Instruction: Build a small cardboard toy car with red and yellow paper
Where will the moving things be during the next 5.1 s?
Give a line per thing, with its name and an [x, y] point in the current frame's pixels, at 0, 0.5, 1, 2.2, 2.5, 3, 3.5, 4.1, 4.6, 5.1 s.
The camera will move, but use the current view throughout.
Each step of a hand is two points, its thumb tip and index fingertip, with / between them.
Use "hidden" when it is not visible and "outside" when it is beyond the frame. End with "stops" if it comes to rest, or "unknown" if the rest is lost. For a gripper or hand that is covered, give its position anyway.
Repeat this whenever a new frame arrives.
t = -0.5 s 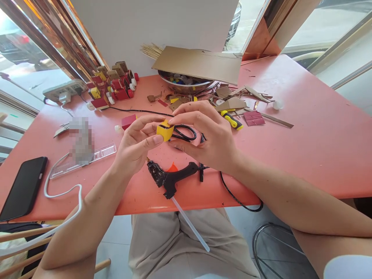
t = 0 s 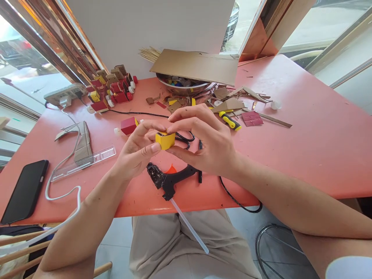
small yellow cardboard car cabin: [165, 140] [160, 144] [164, 137] [167, 142] [167, 143] stops
left hand: [162, 146]/[162, 132] [155, 154]/[152, 142] [167, 148]/[161, 137] [170, 154]/[165, 145] [170, 155]/[167, 146] [169, 154]/[167, 148] [170, 154]/[169, 150] [170, 154]/[167, 149] [171, 156]/[168, 151] [168, 152]/[168, 150]
right hand: [162, 147]/[163, 138] [166, 160]/[160, 131] [295, 10]/[275, 61] [166, 149]/[181, 127] [166, 146]/[181, 128] [166, 149]/[182, 130] [171, 144]/[185, 131] [164, 156]/[183, 132] [165, 162]/[183, 135] [168, 153]/[186, 134]

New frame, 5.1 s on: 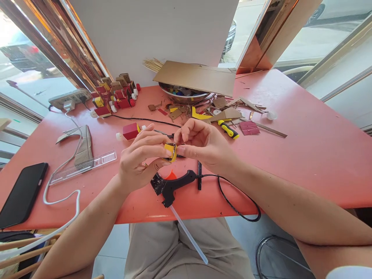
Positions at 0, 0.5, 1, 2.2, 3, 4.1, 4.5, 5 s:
small yellow cardboard car cabin: [170, 152] [161, 141] [148, 131] [159, 137] [159, 137] [157, 136] [157, 135] [154, 133]
black hot glue gun: [168, 187] [168, 187] [165, 186] [204, 131] [206, 131] [201, 144] [199, 149] [214, 143]
left hand: [170, 159]/[170, 157] [164, 150]/[162, 148] [149, 137]/[149, 133] [151, 139]/[160, 143] [151, 138]/[161, 144] [151, 138]/[160, 142] [151, 136]/[160, 142] [152, 137]/[159, 138]
right hand: [170, 160]/[187, 142] [165, 156]/[175, 150] [176, 179]/[167, 182] [192, 142]/[212, 153] [193, 144]/[202, 150] unknown

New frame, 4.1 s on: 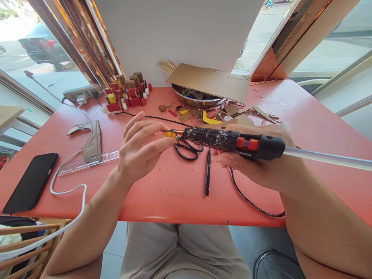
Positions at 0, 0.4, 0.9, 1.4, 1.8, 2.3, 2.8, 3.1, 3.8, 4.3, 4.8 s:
small yellow cardboard car cabin: [170, 137] [170, 136] [167, 133] [167, 132] [167, 132] [165, 132] [161, 128] [163, 129] [184, 147] stops
black hot glue gun: [223, 150] [221, 154] [237, 150] [223, 153] [222, 152] [221, 155] [196, 158] [176, 179] [181, 184] stops
left hand: [164, 139]/[173, 143] [164, 136]/[173, 143] [165, 137]/[172, 139] [165, 139]/[170, 139] [165, 137]/[171, 139] [163, 135]/[170, 138] [162, 133]/[163, 131] [164, 134]/[162, 129] [184, 153]/[185, 151] [186, 155]/[184, 152] [186, 156]/[181, 152]

